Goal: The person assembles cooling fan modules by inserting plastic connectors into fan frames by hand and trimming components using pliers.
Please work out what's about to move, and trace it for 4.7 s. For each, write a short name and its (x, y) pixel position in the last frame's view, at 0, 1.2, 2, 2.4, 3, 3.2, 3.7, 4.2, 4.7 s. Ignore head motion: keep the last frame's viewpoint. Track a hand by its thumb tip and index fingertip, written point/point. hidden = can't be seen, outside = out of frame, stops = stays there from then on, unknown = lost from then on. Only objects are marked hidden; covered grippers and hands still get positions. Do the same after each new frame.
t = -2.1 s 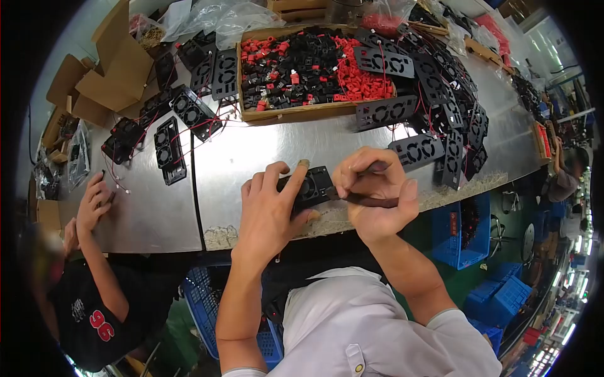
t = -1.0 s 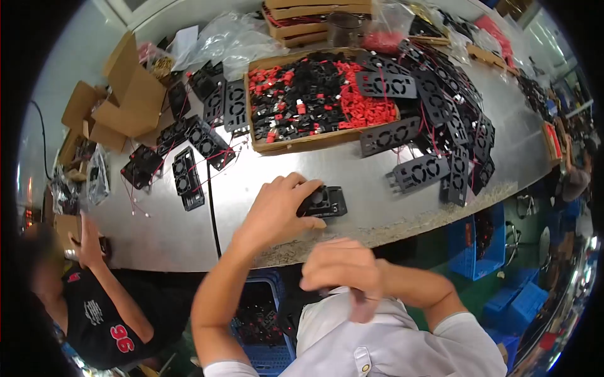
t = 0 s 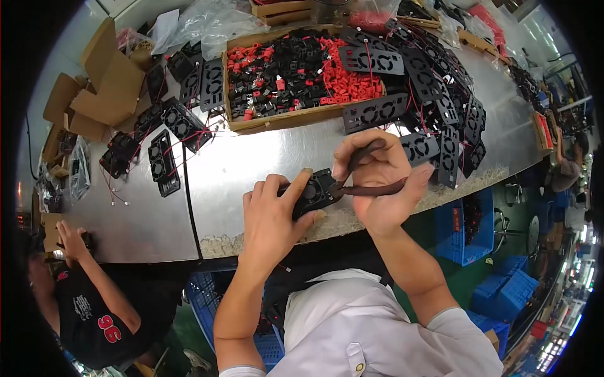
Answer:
black dual-fan module with red wires: (309, 193) (308, 197) (317, 173) (305, 172) (309, 189) (307, 190) (308, 189) (305, 187) (303, 184)
brown-handled pliers: (361, 182) (349, 185) (314, 224) (336, 223) (387, 179) (366, 172) (356, 171) (359, 192) (373, 193)
left hand: (314, 216)/(306, 172) (313, 218)/(306, 174) (301, 188)/(326, 161) (304, 192)/(304, 153) (311, 211)/(298, 168) (311, 212)/(299, 169) (312, 210)/(299, 170) (312, 208)/(296, 170) (309, 205)/(296, 167)
right hand: (445, 173)/(356, 141) (391, 152)/(334, 147) (317, 247)/(302, 245) (351, 189)/(294, 219) (477, 166)/(388, 134) (465, 164)/(364, 124) (451, 158)/(343, 127) (406, 189)/(359, 168) (463, 225)/(385, 172)

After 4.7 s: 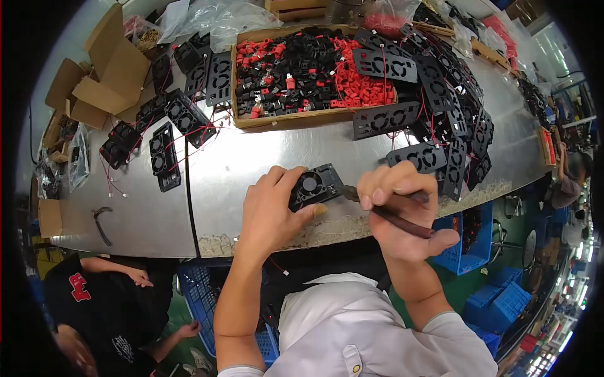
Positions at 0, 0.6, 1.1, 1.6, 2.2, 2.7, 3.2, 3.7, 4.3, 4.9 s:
black dual-fan module with red wires: (308, 188) (308, 188) (309, 189) (311, 192) (302, 192) (302, 191) (288, 201) (279, 204) (225, 314) hidden
brown-handled pliers: (383, 208) (377, 207) (376, 208) (368, 201) (425, 208) (322, 248) (352, 228) (357, 213) (364, 185) (364, 185)
left hand: (313, 211)/(302, 171) (313, 210)/(301, 170) (312, 209)/(302, 171) (314, 216)/(309, 174) (308, 213)/(295, 172) (309, 212)/(293, 172) (295, 227)/(264, 176) (270, 223)/(249, 178) (223, 329)/(214, 310) (403, 238)/(419, 218)
right hand: (469, 246)/(398, 188) (460, 239)/(384, 188) (455, 235)/(382, 195) (440, 192)/(371, 169) (519, 217)/(444, 169) (321, 251)/(308, 255) (312, 260)/(320, 224) (311, 243)/(317, 208) (313, 243)/(318, 207) (382, 149)/(408, 75)

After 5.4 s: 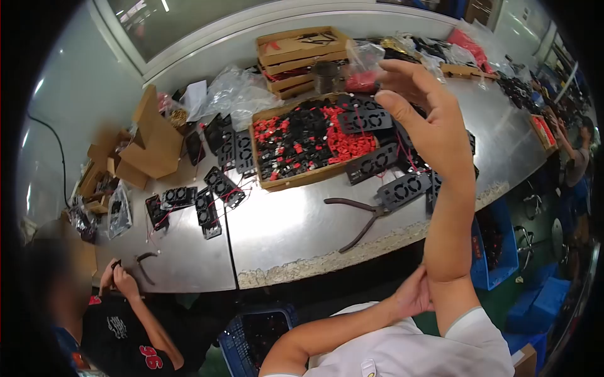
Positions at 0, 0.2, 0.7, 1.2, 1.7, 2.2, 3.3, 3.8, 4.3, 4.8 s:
blue plastic crate of fan modules: (257, 341) (257, 341) (257, 341) (250, 357) (251, 355) (252, 360) (255, 349) stops
left hand: (430, 262)/(453, 269) (423, 281)/(437, 285) (346, 294)/(351, 283) (286, 345)/(279, 345) (286, 337)/(281, 337) (292, 336)/(287, 336) (291, 330)/(291, 326) (296, 319)/(294, 315) (294, 316)/(294, 313) (295, 315)/(290, 308)
right hand: (377, 97)/(383, 68) (368, 130)/(371, 102) (344, 228)/(339, 224) (340, 224)/(339, 222) (340, 223)/(340, 222) (346, 219)/(346, 214) (339, 224)/(339, 222) (345, 219)/(344, 215) (337, 214)/(337, 210) (341, 222)/(342, 220)

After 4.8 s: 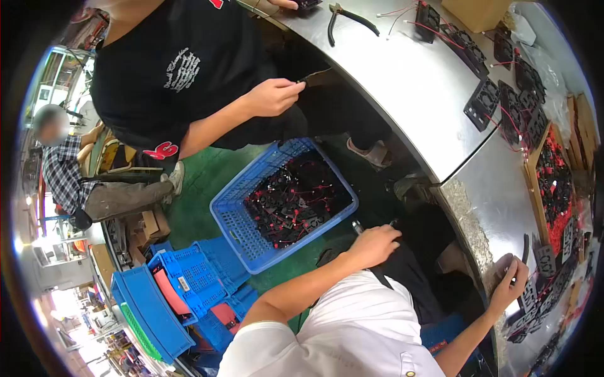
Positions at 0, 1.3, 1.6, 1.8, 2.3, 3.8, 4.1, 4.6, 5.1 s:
black dual-fan module with red wires: (544, 256) (544, 256) (544, 256) (544, 256) (544, 256) (520, 262) (522, 266) (515, 248) (509, 254)
left hand: (396, 246)/(398, 234) (503, 314)/(498, 320) (487, 332)/(481, 346) (478, 353)/(472, 348) (510, 220)/(511, 211) (528, 281)/(534, 235) (546, 266)/(534, 242) (514, 267)/(520, 240) (515, 260)/(528, 225)

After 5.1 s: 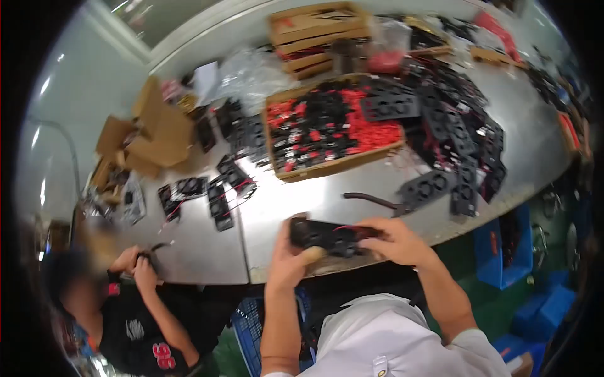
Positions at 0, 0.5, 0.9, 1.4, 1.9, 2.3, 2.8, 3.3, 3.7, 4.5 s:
black dual-fan module with red wires: (332, 238) (312, 251) (347, 267) (341, 236) (343, 242) (339, 242) (341, 229) (329, 242) (320, 247) (322, 245)
left hand: (321, 249)/(305, 215) (305, 245)/(337, 226) (349, 289)/(353, 242) (355, 249)/(339, 223) (325, 227)/(342, 218) (343, 253)/(335, 221) (345, 247)/(328, 213) (334, 253)/(321, 215) (297, 265)/(316, 212) (317, 268)/(310, 211)
right hand: (362, 246)/(353, 231) (359, 246)/(347, 231) (374, 258)/(362, 244) (369, 241)/(363, 230) (368, 246)/(363, 239) (357, 250)/(353, 241) (343, 260)/(341, 255) (356, 198)/(355, 194) (334, 195)/(326, 200) (305, 168)/(299, 163)

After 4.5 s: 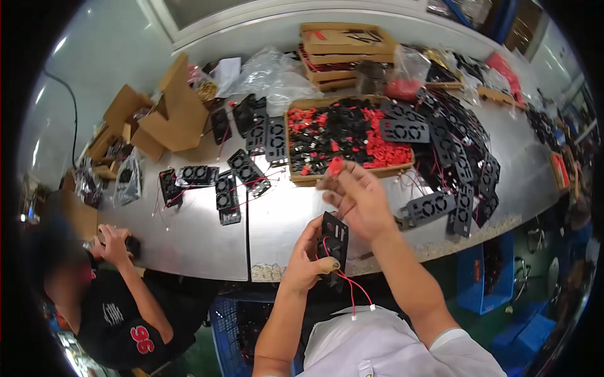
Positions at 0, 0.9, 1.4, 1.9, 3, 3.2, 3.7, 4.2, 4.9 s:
black dual-fan module with red wires: (332, 249) (336, 249) (339, 249) (359, 254) (350, 256) (340, 248) (331, 252) (343, 247) (336, 242)
small red plastic connector: (336, 167) (354, 245) (362, 236) (376, 235) (382, 231) (378, 231) (347, 229) (357, 233) hidden
left hand: (339, 266)/(329, 213) (346, 259)/(331, 222) (347, 255)/(328, 226) (368, 273)/(351, 231) (360, 277)/(346, 235) (349, 262)/(338, 226) (339, 266)/(324, 227) (355, 264)/(344, 229) (334, 258)/(336, 228)
right hand: (340, 172)/(332, 166) (357, 253)/(352, 239) (363, 246)/(358, 229) (378, 240)/(371, 228) (378, 237)/(375, 226) (375, 238)/(371, 225) (347, 235)/(343, 225) (360, 240)/(355, 226) (347, 240)/(345, 226)

